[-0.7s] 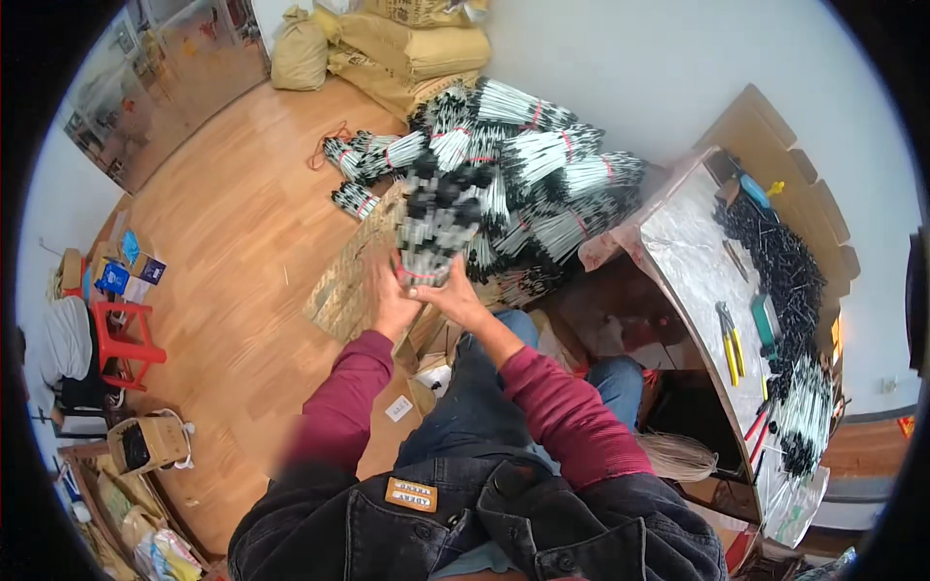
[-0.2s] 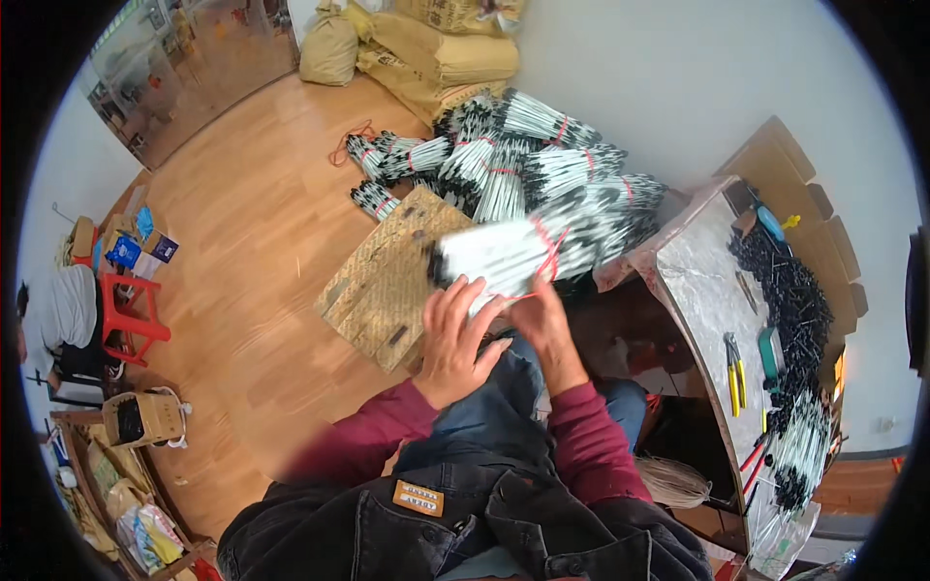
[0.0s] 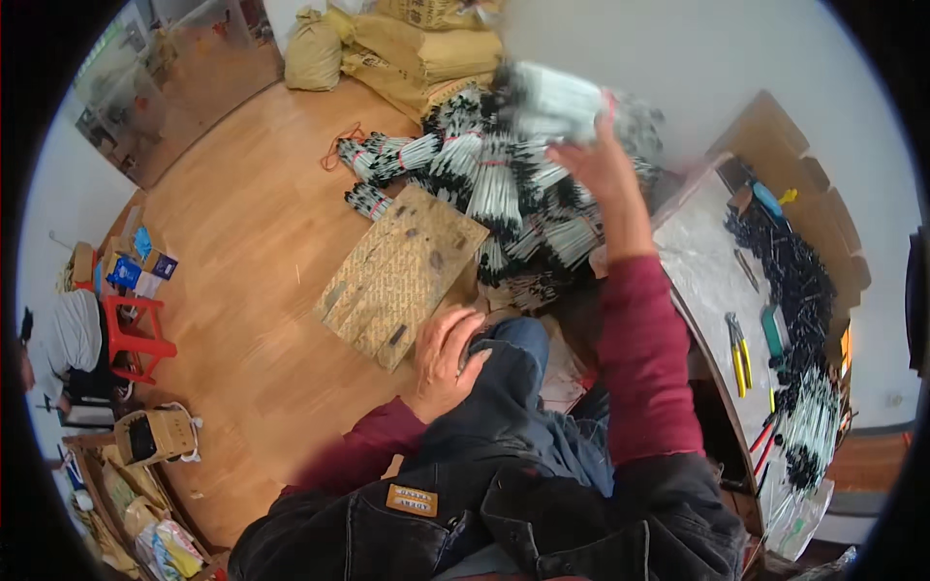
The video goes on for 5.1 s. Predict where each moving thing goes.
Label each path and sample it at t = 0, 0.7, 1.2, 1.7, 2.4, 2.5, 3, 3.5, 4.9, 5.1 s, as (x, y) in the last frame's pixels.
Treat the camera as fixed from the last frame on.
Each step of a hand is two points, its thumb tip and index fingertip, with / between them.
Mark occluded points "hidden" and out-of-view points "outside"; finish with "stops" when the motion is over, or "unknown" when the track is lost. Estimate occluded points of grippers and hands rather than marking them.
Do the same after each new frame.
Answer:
bundle of white umbrella ribs tied with red string: (578, 110) (584, 146) stops
white umbrella ribs with black joints: hidden hidden hidden (796, 425) (783, 420) (777, 419) (742, 393) (725, 398) (723, 398) (724, 386)
white umbrella rib with black joints: hidden hidden hidden hidden hidden hidden (819, 422) (802, 409) (798, 424) (810, 441)
left hand: (494, 369)/(491, 338) (665, 537)/(678, 513) outside (797, 535)/(799, 527) (791, 405)/(784, 407) (787, 390)/(781, 397) (739, 405)/(725, 407) (740, 390)/(738, 399) (741, 390)/(738, 400) (745, 376)/(741, 381)
right hand: (610, 123)/(589, 130) (562, 368)/(555, 364) (714, 429)/(711, 413) (796, 441)/(791, 446) (748, 485)/(745, 477) (749, 484)/(742, 477) (812, 436)/(808, 447) (786, 458)/(782, 449) (776, 441)/(779, 447) (794, 471)/(796, 464)

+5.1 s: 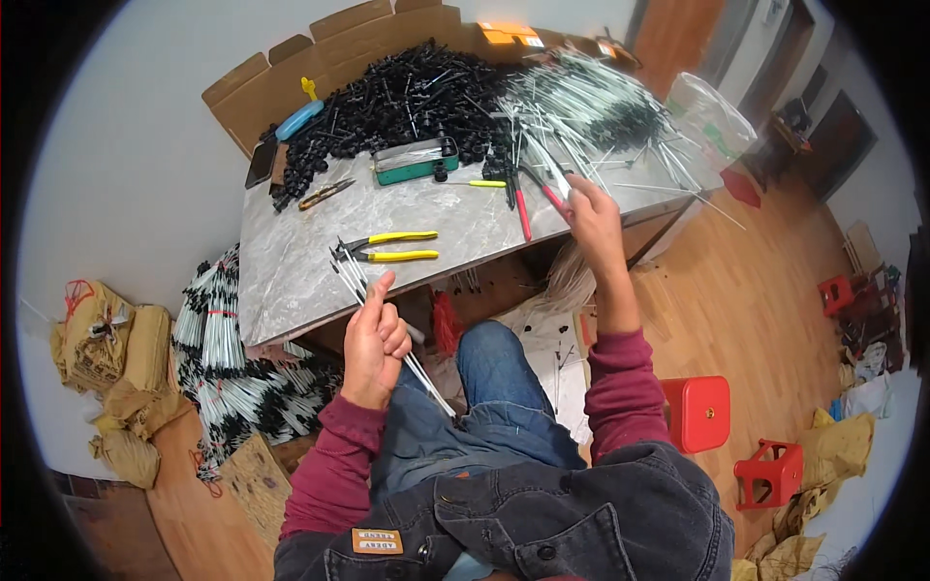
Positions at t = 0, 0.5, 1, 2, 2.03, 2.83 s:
white umbrella ribs with black joints: (389, 328) (407, 267) (406, 291) (438, 309) (445, 312) (443, 318)
white umbrella rib with black joints: (549, 166) (493, 229) (457, 267) hidden hidden hidden
white umbrella rib with black joints: (584, 160) (584, 160) (584, 160) (584, 160) (587, 159) (603, 87)
left hand: (381, 302)/(404, 291) (381, 237)/(432, 229) (413, 258)/(422, 263) (401, 266)/(404, 305) (410, 268)/(411, 308) (428, 286)/(447, 274)
right hand: (578, 202)/(577, 190) (595, 299)/(574, 287) (549, 321)/(531, 307) (542, 208)/(555, 195) (555, 197)/(568, 186) (597, 123)/(588, 130)

